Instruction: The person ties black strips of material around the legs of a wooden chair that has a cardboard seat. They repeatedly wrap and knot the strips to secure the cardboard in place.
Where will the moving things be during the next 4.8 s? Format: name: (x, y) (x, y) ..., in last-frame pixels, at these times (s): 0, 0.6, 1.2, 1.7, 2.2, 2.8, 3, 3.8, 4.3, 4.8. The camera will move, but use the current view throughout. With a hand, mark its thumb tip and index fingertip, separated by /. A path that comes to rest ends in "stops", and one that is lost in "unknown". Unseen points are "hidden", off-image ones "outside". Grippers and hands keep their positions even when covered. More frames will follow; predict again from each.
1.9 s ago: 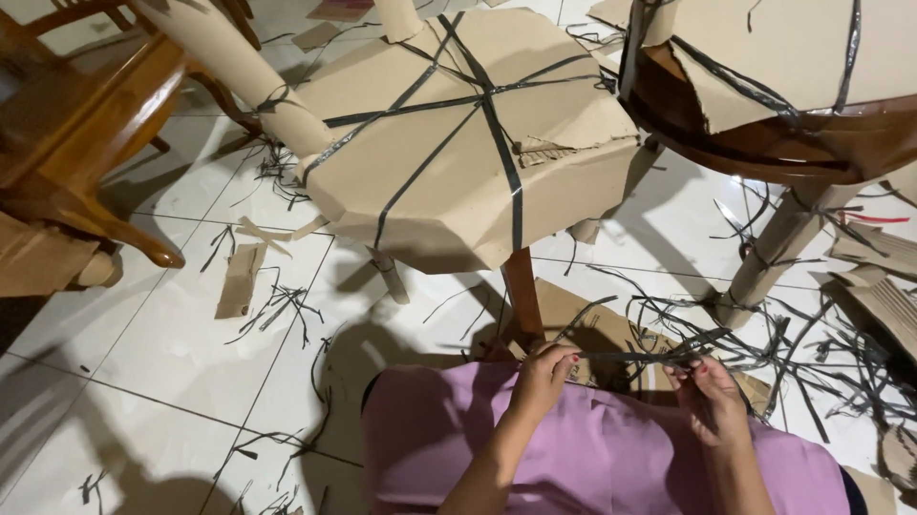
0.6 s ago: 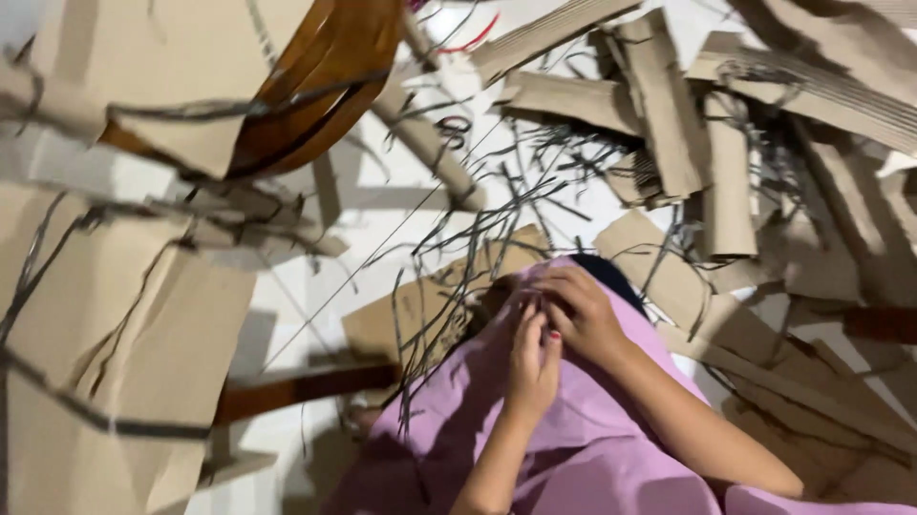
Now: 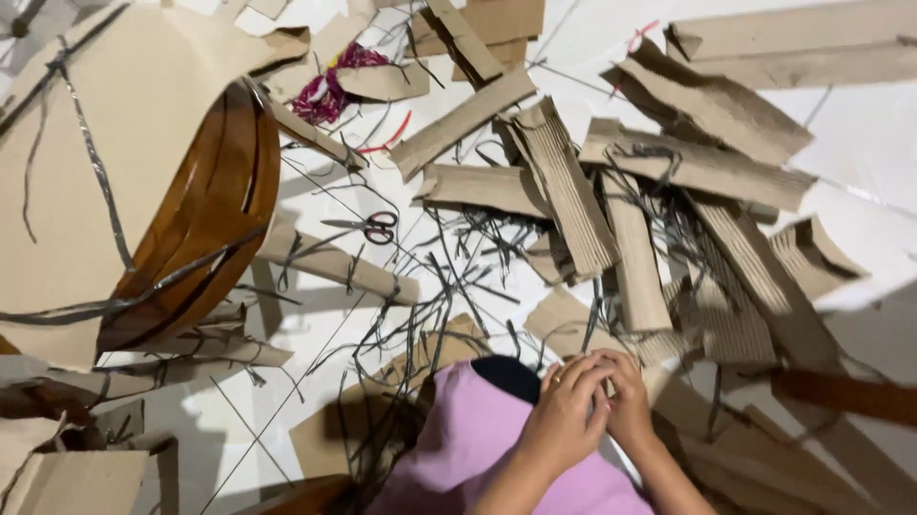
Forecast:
corrugated cardboard strip: (563, 186) (563, 186) (527, 215) (411, 332) outside outside outside outside outside outside
black plastic tying strip: (590, 329) hidden hidden hidden hidden outside outside outside (364, 511) outside
left hand: (602, 405)/(611, 374) (576, 343)/(570, 311) (559, 347)/(548, 312) (449, 413)/(391, 381) outside outside outside outside outside/(378, 501) outside
right hand: (594, 378)/(591, 362) (567, 287)/(589, 249) (578, 305)/(577, 291) (509, 414)/(499, 402) (436, 501)/(405, 493) outside outside (366, 481)/(358, 471) outside outside

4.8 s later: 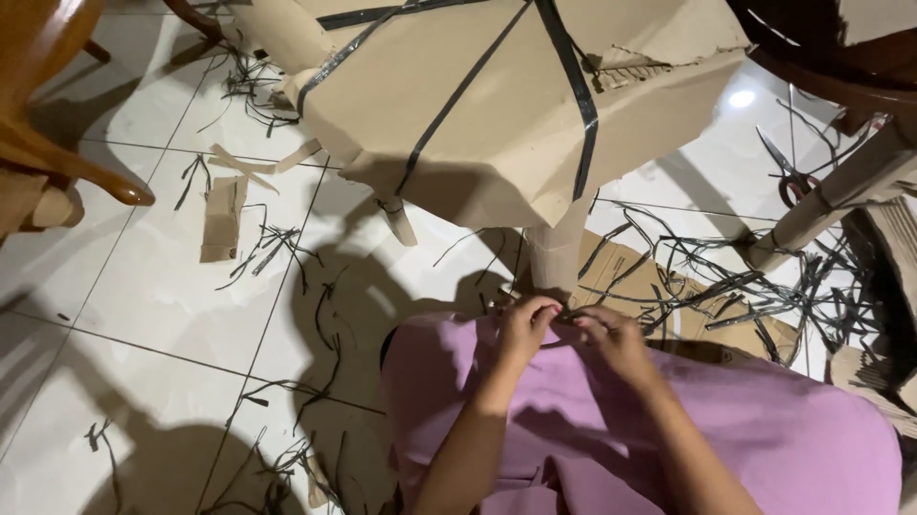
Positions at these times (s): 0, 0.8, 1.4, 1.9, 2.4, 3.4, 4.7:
black plastic tying strip: (566, 316) (583, 299) (590, 327) (613, 304) (598, 297) (590, 254) (559, 241)
left hand: (560, 309)/(562, 304) (561, 307)/(564, 304) (554, 296)/(561, 297) (544, 295)/(553, 294) (513, 273)/(516, 260) (505, 223)/(487, 210) (552, 235)/(550, 235)
right hand: (574, 321)/(570, 320) (591, 316)/(599, 298) (638, 346)/(627, 348) (696, 297)/(690, 300) (650, 235)/(652, 230) (604, 207)/(604, 198) (557, 235)/(560, 233)

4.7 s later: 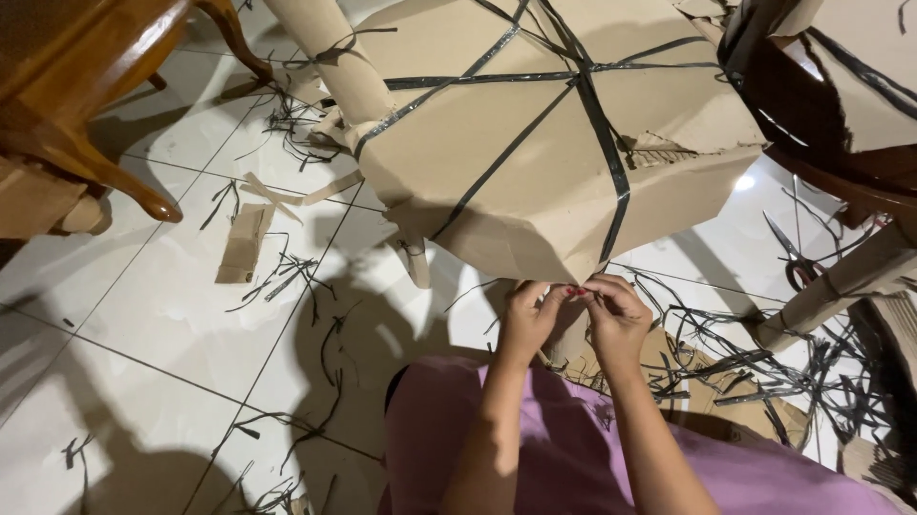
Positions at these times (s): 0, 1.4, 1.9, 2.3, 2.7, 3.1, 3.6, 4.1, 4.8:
left hand: (573, 287)/(572, 287) (575, 285)/(567, 280) (580, 290)/(560, 277) (572, 286)/(569, 290) (573, 286)/(565, 293) (588, 290)/(583, 292) (550, 283)/(566, 291) stops
right hand: (578, 288)/(582, 286) (598, 279)/(593, 282) (595, 279)/(594, 281) (595, 285)/(593, 280) (598, 284)/(596, 286) (593, 288)/(591, 286) (618, 282)/(619, 288) (601, 287)/(601, 287) (589, 299)/(593, 304)

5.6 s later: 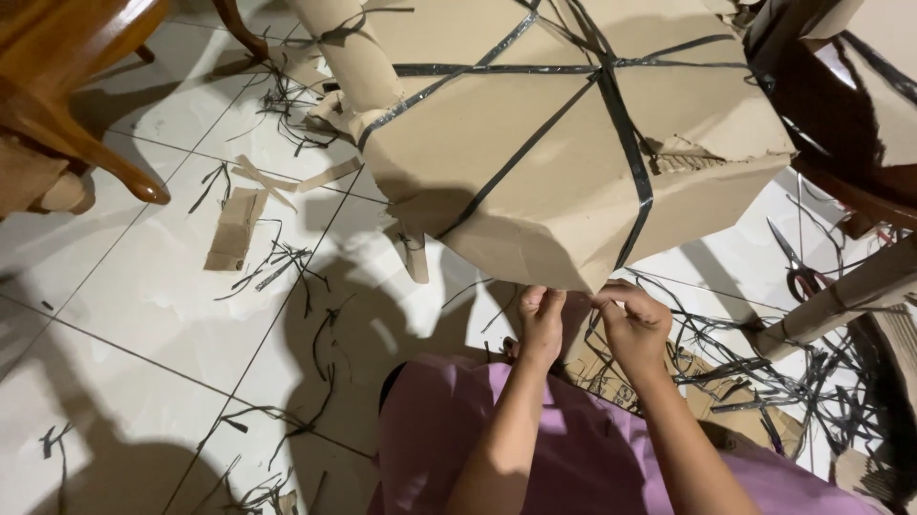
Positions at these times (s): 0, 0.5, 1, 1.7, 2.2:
left hand: (565, 282)/(570, 279) (569, 287)/(573, 290) (559, 290)/(555, 277) (576, 292)/(547, 290) (580, 294)/(548, 286)
right hand: (591, 294)/(590, 295) (597, 295)/(592, 303) (585, 289)/(589, 304) (594, 288)/(594, 298) (609, 296)/(606, 300)

